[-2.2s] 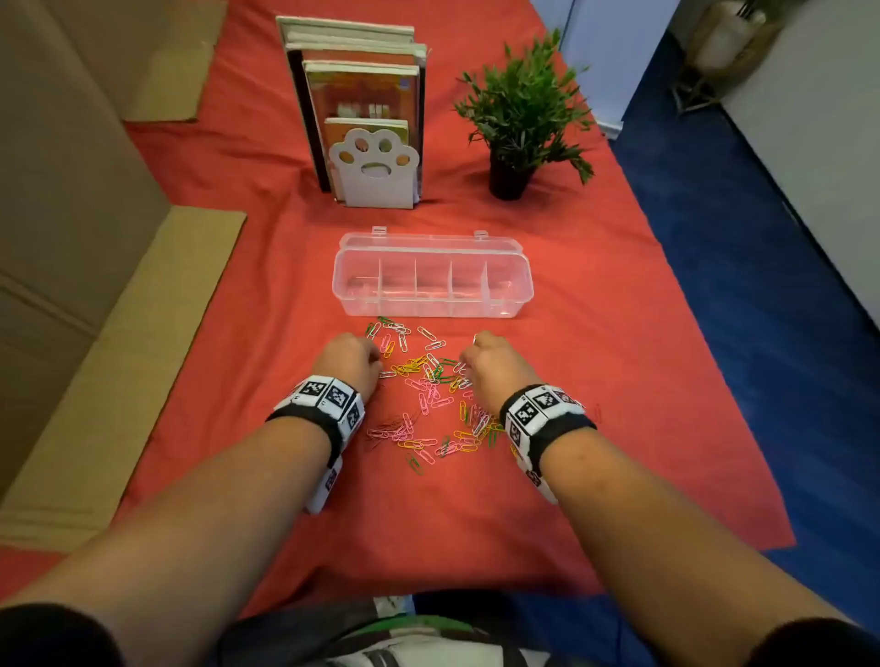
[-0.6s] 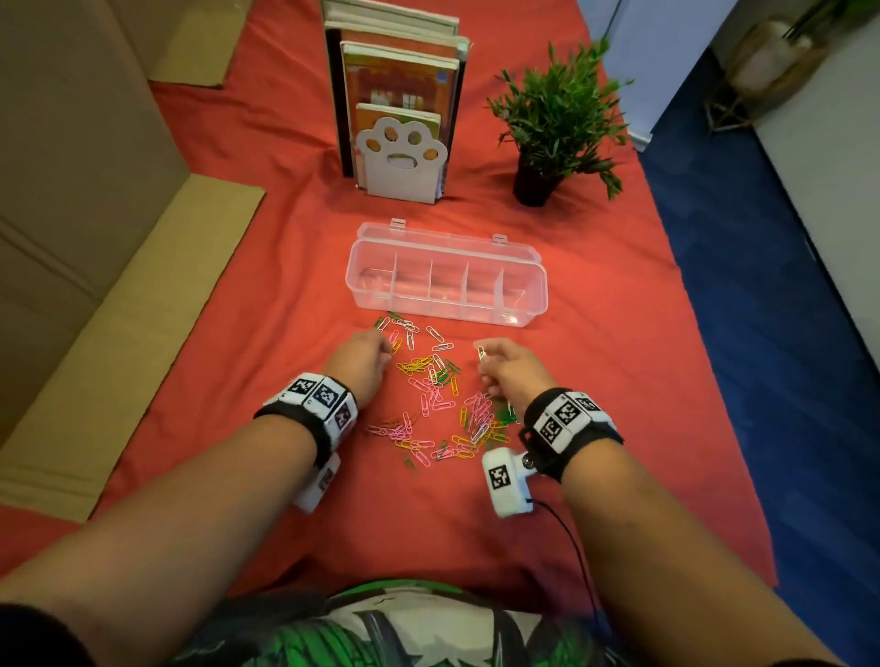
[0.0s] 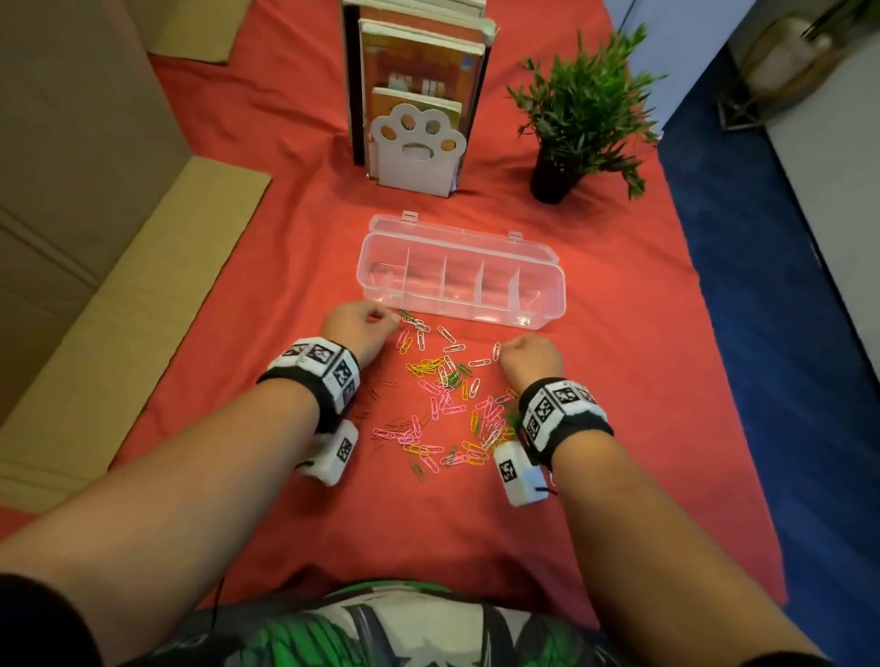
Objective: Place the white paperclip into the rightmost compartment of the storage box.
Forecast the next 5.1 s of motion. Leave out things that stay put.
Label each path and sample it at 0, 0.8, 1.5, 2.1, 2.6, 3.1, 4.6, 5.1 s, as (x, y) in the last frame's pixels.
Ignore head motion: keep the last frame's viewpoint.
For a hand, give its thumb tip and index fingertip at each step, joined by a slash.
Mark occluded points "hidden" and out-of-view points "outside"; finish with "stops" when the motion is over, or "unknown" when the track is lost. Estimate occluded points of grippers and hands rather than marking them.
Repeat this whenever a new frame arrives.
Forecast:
bunch of white paperclips: hidden hidden hidden (392, 352) (404, 342) (415, 332) (399, 336) (398, 357)
bunch of white paperclips: (494, 356) (494, 354) (499, 359) (503, 363) (506, 368) (510, 372) (486, 361) hidden
left hand: (395, 314)/(394, 319) (398, 327)/(394, 324) (379, 340)/(378, 340) (400, 338)/(417, 323) (421, 339)/(432, 331) (417, 325)/(416, 330) (401, 324)/(405, 328) (399, 354)/(405, 347)
right hand: (507, 347)/(506, 357) (493, 333)/(492, 339) (458, 350)/(448, 334) (503, 347)/(494, 339) (493, 380)/(481, 364) (512, 368)/(509, 361) (478, 341)/(471, 339) (458, 357)/(453, 356)

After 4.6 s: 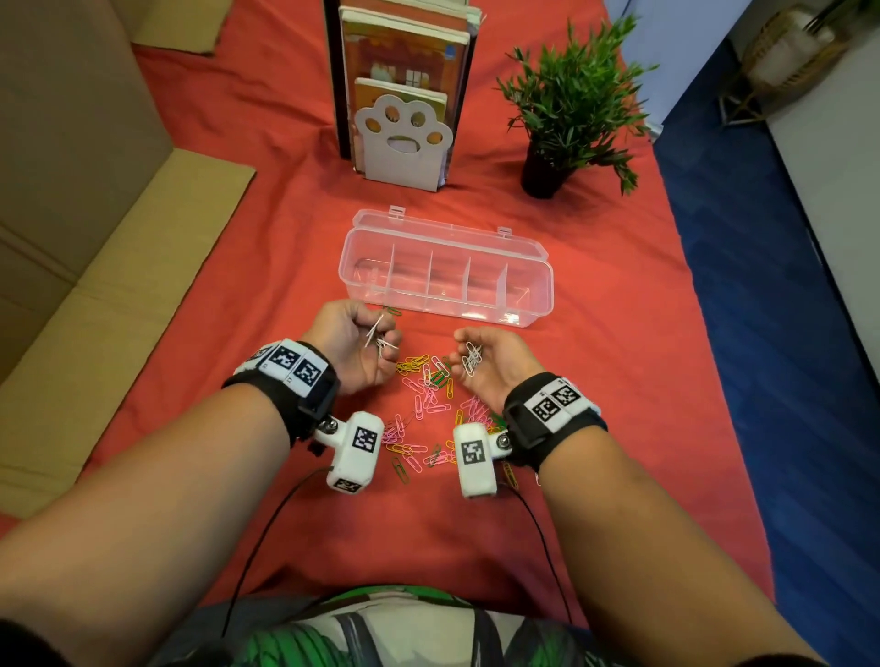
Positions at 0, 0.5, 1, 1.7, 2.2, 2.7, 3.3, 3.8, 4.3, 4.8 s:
bunch of white paperclips: (378, 334) (379, 355) (375, 361) (434, 330) (533, 298) hidden hidden hidden hidden hidden
bunch of white paperclips: (472, 359) hidden hidden (542, 334) (577, 325) (516, 301) stops
left hand: (380, 322)/(384, 326) (379, 352)/(385, 345) (383, 350)/(388, 348) (441, 313)/(455, 315) (529, 265)/(524, 253) (453, 353)/(459, 354) (479, 423)/(473, 413) (477, 425)/(478, 420) (459, 414)/(469, 409) (475, 398)/(466, 409)
right hand: (462, 340)/(454, 337) (442, 356)/(438, 355) (438, 361)/(439, 364) (539, 318)/(537, 311) (591, 319)/(580, 298) (545, 298)/(527, 274) (539, 469)/(542, 442) (545, 453)/(553, 456) (537, 440)/(524, 446) (517, 414)/(527, 397)

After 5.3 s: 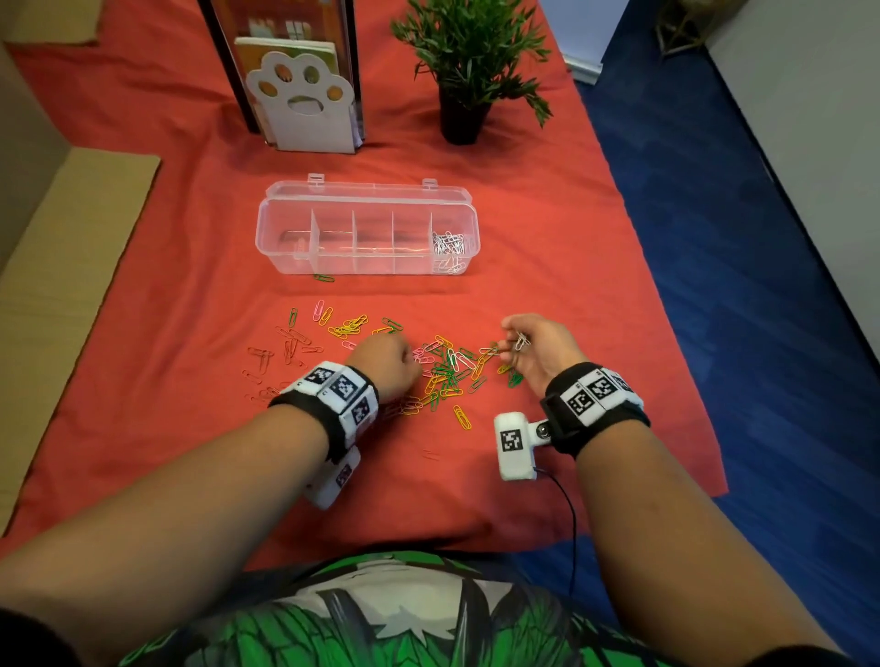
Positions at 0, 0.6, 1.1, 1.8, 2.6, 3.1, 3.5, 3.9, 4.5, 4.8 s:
bunch of white paperclips: hidden (417, 354) hidden hidden hidden hidden (392, 332) (401, 297) (414, 247) hidden
bunch of white paperclips: (521, 342) hidden hidden hidden hidden (539, 346) (490, 326) (492, 306) (495, 271) (513, 283)
left hand: (411, 359)/(404, 369) (425, 347)/(446, 333) (454, 360)/(449, 351) (431, 333)/(438, 329) (476, 357)/(477, 350) (477, 344)/(467, 346) (385, 324)/(403, 328) (303, 315)/(312, 315) (427, 228)/(436, 231) (437, 211)/(453, 200)
right hand: (507, 329)/(504, 323) (472, 347)/(469, 343) (479, 351)/(488, 343) (520, 340)/(520, 346) (526, 359)/(531, 347) (536, 339)/(532, 341) (494, 326)/(490, 330) (485, 320)/(491, 317) (490, 260)/(493, 261) (508, 270)/(507, 266)

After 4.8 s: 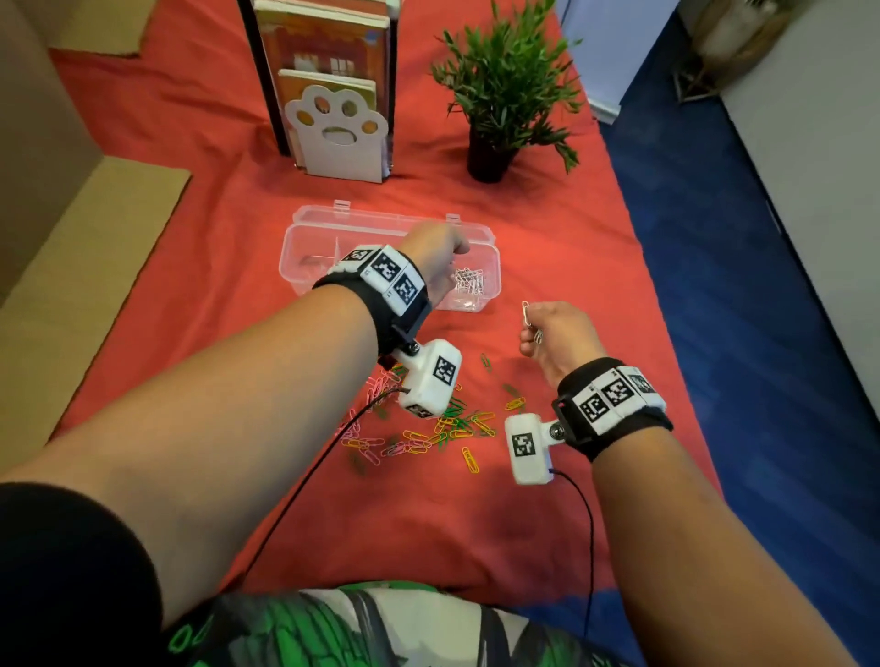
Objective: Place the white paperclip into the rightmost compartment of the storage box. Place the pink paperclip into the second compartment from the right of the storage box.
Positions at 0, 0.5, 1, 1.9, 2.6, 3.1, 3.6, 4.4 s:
left hand: (464, 255)/(480, 245) (331, 363)/(340, 355) (341, 434)/(339, 421) (325, 413)/(328, 412) (332, 416)/(338, 416) (334, 399)/(338, 398) (318, 380)/(326, 389) (358, 394)/(357, 395)
right hand: (528, 316)/(528, 314) (480, 258)/(471, 240) (409, 410)/(396, 411) (369, 454)/(372, 428) (399, 427)/(393, 411) (391, 441)/(386, 445) (386, 445)/(383, 434) (444, 399)/(425, 387)

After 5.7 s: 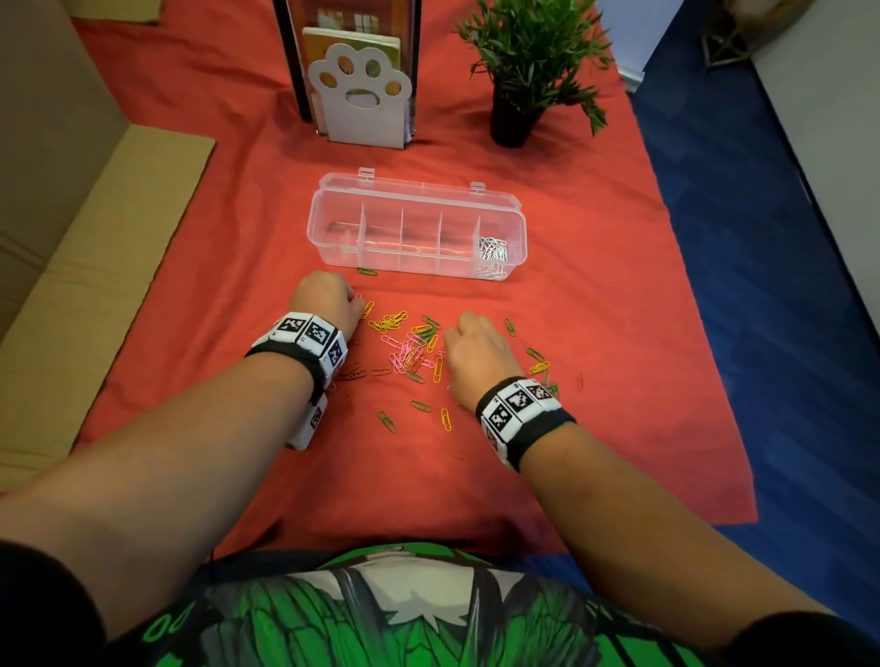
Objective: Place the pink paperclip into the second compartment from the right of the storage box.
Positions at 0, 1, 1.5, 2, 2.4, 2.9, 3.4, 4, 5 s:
bunch of pink paperclips: hidden (479, 363) (468, 358) (458, 353) hidden hidden hidden hidden hidden
left hand: (358, 296)/(347, 304) (406, 352)/(405, 353) (392, 356)/(387, 359) (363, 328)/(375, 323) (375, 326)/(391, 332) (378, 348)/(372, 346) (366, 349)/(364, 347) (386, 313)/(392, 321) (388, 340)/(381, 337)
right hand: (466, 355)/(456, 345) (466, 335)/(463, 348) (460, 359)/(451, 345) (449, 336)/(437, 321) (429, 351)/(412, 352) (395, 344)/(410, 330) (442, 326)/(426, 329) (445, 362)/(446, 375) (445, 363)/(440, 347)

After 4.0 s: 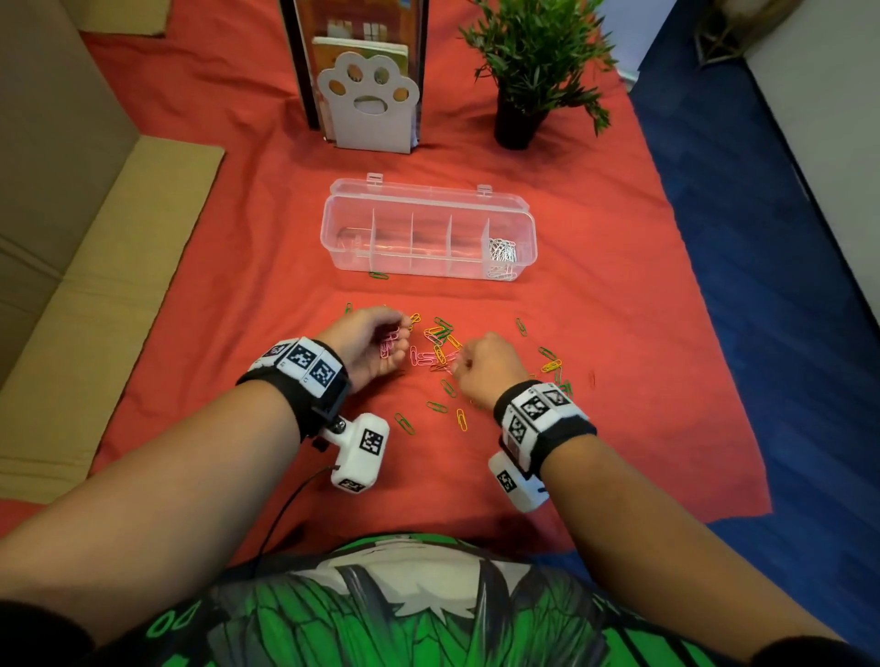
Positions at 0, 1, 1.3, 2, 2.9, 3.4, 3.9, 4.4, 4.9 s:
bunch of pink paperclips: (389, 345) hidden hidden (444, 261) (466, 251) stops
left hand: (401, 315)/(409, 324) (402, 343)/(395, 340) (395, 334)/(398, 352) (459, 242)/(467, 242) (403, 319)/(409, 316) (429, 361)/(422, 351) (382, 362)/(403, 352) (429, 343)/(433, 332) (427, 342)/(441, 337)
right hand: (460, 363)/(461, 375) (460, 364)/(453, 348) (455, 351)/(450, 352) (518, 329)/(503, 312) (493, 228)/(479, 210) (457, 374)/(456, 365) (423, 361)/(428, 347) (501, 343)/(487, 342) (495, 372)/(478, 375)

